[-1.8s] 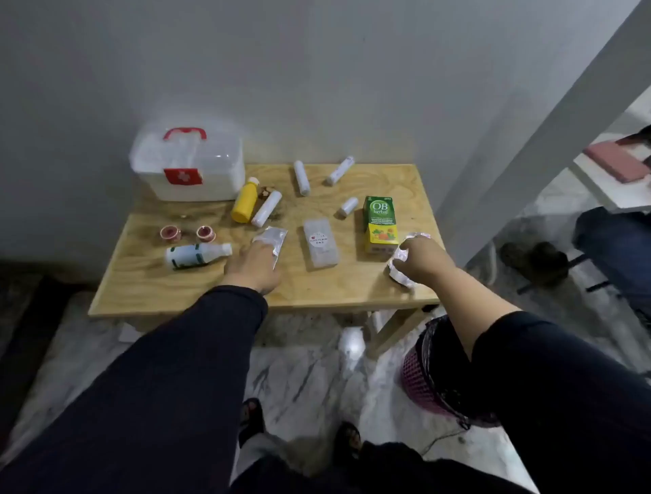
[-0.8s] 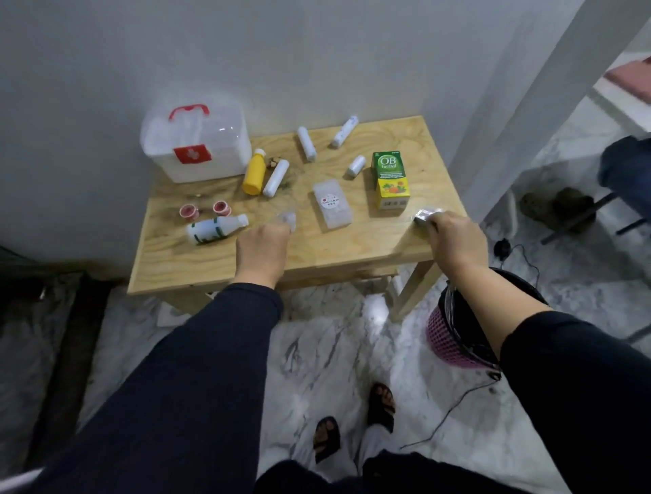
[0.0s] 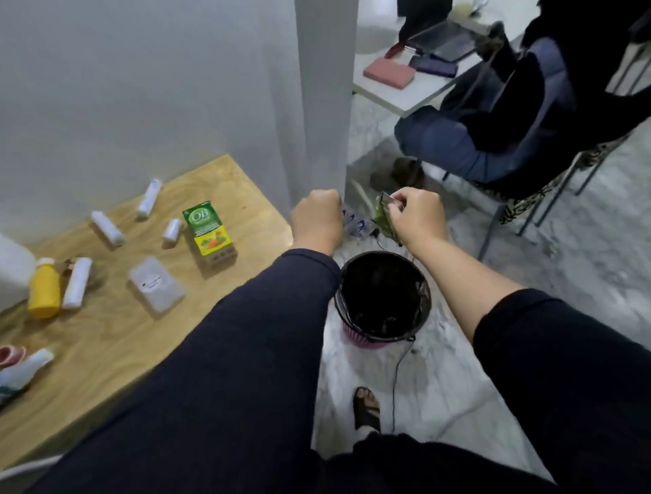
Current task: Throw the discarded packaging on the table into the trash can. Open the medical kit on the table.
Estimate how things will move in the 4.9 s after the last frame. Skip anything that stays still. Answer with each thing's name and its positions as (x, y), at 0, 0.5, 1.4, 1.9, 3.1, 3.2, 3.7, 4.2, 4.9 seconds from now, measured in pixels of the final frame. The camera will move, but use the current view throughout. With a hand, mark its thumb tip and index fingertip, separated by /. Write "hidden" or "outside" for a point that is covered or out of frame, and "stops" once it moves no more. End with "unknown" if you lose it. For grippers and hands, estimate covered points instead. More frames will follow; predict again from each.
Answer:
silver blister pack: (355, 224) (380, 277) hidden hidden hidden hidden hidden hidden hidden
crumpled silver and green foil pack: (384, 216) (383, 320) stops
white first aid kit with clear lid: (12, 270) (12, 270) (12, 270) (12, 270) outside outside outside outside outside
left hand: (328, 208)/(333, 208) (373, 236)/(369, 234) (128, 284)/(126, 270) outside outside outside outside outside outside
right hand: (395, 202)/(390, 202) (409, 242)/(411, 237) (193, 263)/(198, 245) (7, 302)/outside outside outside outside outside outside

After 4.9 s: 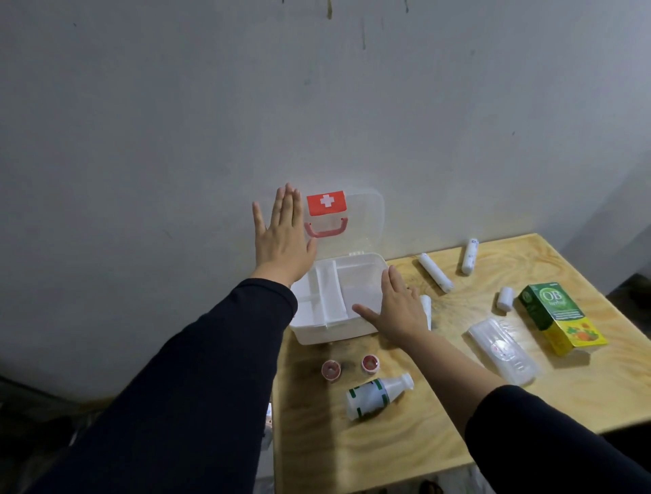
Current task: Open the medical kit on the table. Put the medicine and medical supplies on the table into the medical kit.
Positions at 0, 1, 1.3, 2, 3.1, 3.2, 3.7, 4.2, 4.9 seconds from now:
green and yellow OB Herbal box: (561, 318) (554, 310) (554, 312) (483, 248) (346, 287) (345, 290) (352, 296) stops
clear plastic packet with round label: (503, 350) (503, 350) (503, 350) (503, 350) (503, 350) (503, 350) (503, 350) (503, 350) (491, 310)
left hand: (311, 232)/(291, 187) (510, 303)/(499, 288) (530, 318)/(524, 307) (437, 275)/(429, 259) (334, 307)/(305, 284) (334, 307)/(305, 284) (336, 307)/(307, 291) (431, 291)/(414, 278) (436, 298)/(426, 281)
right hand: (353, 302)/(386, 265) (562, 336)/(577, 313) (556, 339)/(582, 331) (502, 271)/(514, 239) (352, 288)/(351, 272) (352, 291)/(351, 275) (375, 280)/(373, 263) (483, 342)/(508, 317) (508, 333)/(518, 310)

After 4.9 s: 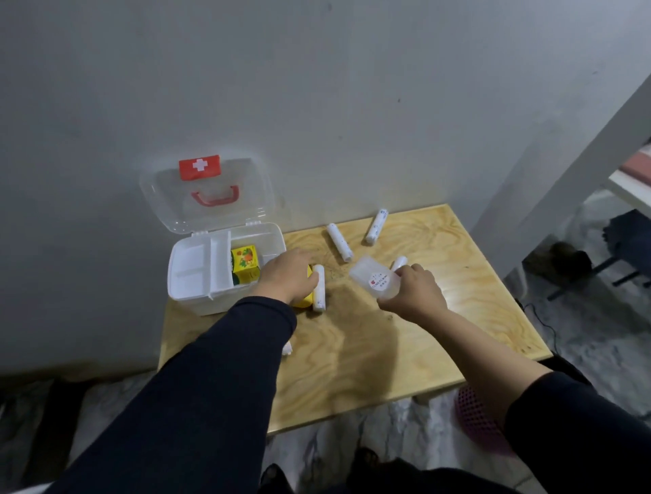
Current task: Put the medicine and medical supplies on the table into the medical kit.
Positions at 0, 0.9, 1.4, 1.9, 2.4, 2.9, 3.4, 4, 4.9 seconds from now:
clear plastic packet with round label: (374, 278) (245, 250) (242, 254) stops
yellow bottle with white cap: (305, 292) (305, 292) (305, 292) (305, 292) (302, 283) (287, 209) (263, 240) stops
left hand: (316, 267)/(314, 252) (231, 276)/(205, 253) stops
right hand: (380, 300)/(396, 278) (259, 246)/(259, 238) (235, 263)/(238, 237) (294, 252)/(301, 254) (289, 252)/(301, 250) (287, 183)/(289, 175) (264, 220)/(259, 211) (270, 249)/(269, 242) (285, 332)/(280, 312)

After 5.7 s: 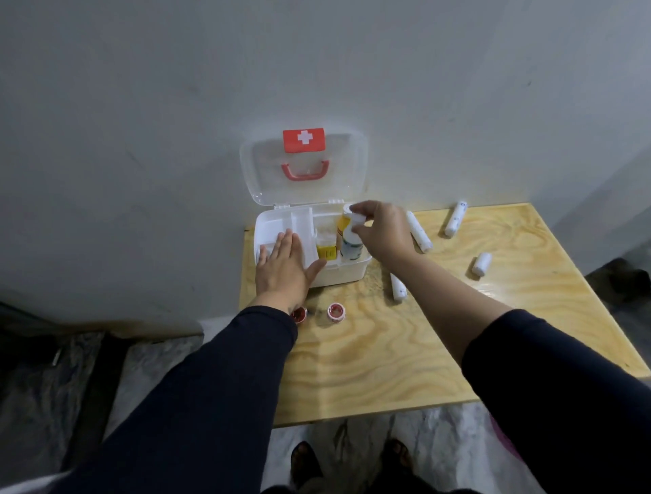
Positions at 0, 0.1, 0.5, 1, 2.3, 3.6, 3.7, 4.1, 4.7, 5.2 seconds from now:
long white bandage roll: (398, 287) (398, 287) (398, 287) (397, 272) (359, 194) (324, 239) (327, 242) (338, 252) stops
long white bandage roll: (418, 231) (418, 231) (418, 231) (418, 231) (373, 191) hidden hidden hidden (324, 244) (324, 244)
left hand: (322, 256)/(291, 230) (323, 256)/(292, 230) (322, 256)/(292, 229) (320, 256)/(293, 229) (321, 255)/(291, 229) (321, 256)/(291, 229) (320, 255)/(291, 229) (331, 215)/(322, 209) (435, 236)/(426, 230) (438, 224)/(428, 216)
right hand: (361, 222)/(353, 204) (361, 231)/(351, 212) (365, 214)/(366, 205) (398, 268)/(401, 274) (363, 204)/(363, 198) (325, 240)/(324, 217) (323, 234)/(320, 211) (393, 213)/(385, 202) (480, 255)/(484, 250) (451, 210)/(468, 213)

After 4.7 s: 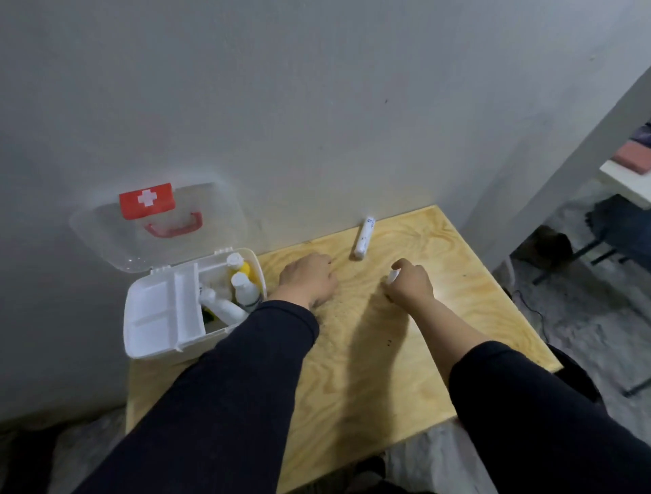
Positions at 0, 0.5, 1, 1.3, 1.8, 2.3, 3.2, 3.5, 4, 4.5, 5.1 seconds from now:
white bandage roll with blue print: (364, 236) (366, 232) (366, 244) (282, 255) (157, 298) (149, 334) (125, 348) stops
short white bandage roll: (393, 277) hidden hidden hidden hidden (130, 325) (123, 345) stops
red and white tape roll: (196, 392) (196, 392) (196, 392) (196, 392) (196, 392) (196, 392) (196, 392) (196, 392) (187, 400) (151, 316) (121, 300)
left hand: (334, 269)/(329, 261) (341, 250)/(334, 241) (336, 261)/(329, 248) (249, 269)/(246, 247) (173, 332)/(140, 307) (172, 334)/(127, 302) (174, 334)/(127, 302) (170, 336)/(120, 303) (170, 336)/(120, 306) (174, 335)/(126, 309) (173, 334)/(130, 303)
right hand: (389, 275)/(395, 266) (357, 229)/(377, 228) (361, 244)/(368, 256) (287, 258)/(292, 248) (186, 298)/(191, 271) (162, 303)/(161, 281) (206, 309)/(199, 303) (213, 377)/(214, 361) (196, 396)/(187, 387) (161, 316)/(164, 290) (135, 289)/(140, 273)

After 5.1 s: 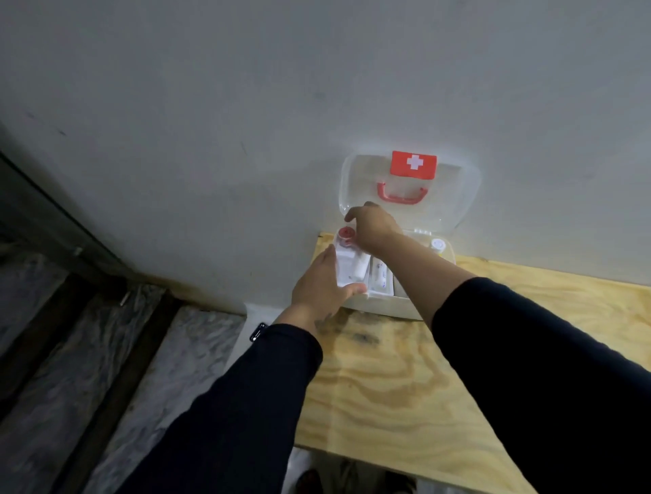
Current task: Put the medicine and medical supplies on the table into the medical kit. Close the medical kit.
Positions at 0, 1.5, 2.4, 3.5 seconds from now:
white first aid kit with clear lid: (400, 238) (400, 238) (395, 257) (394, 257)
left hand: (366, 282)/(337, 241) (365, 283)/(337, 242) (365, 256)/(319, 213) (373, 273)/(373, 221)
right hand: (345, 231)/(349, 220) (365, 250)/(354, 239) (431, 212)/(429, 189) (406, 282)/(423, 239)

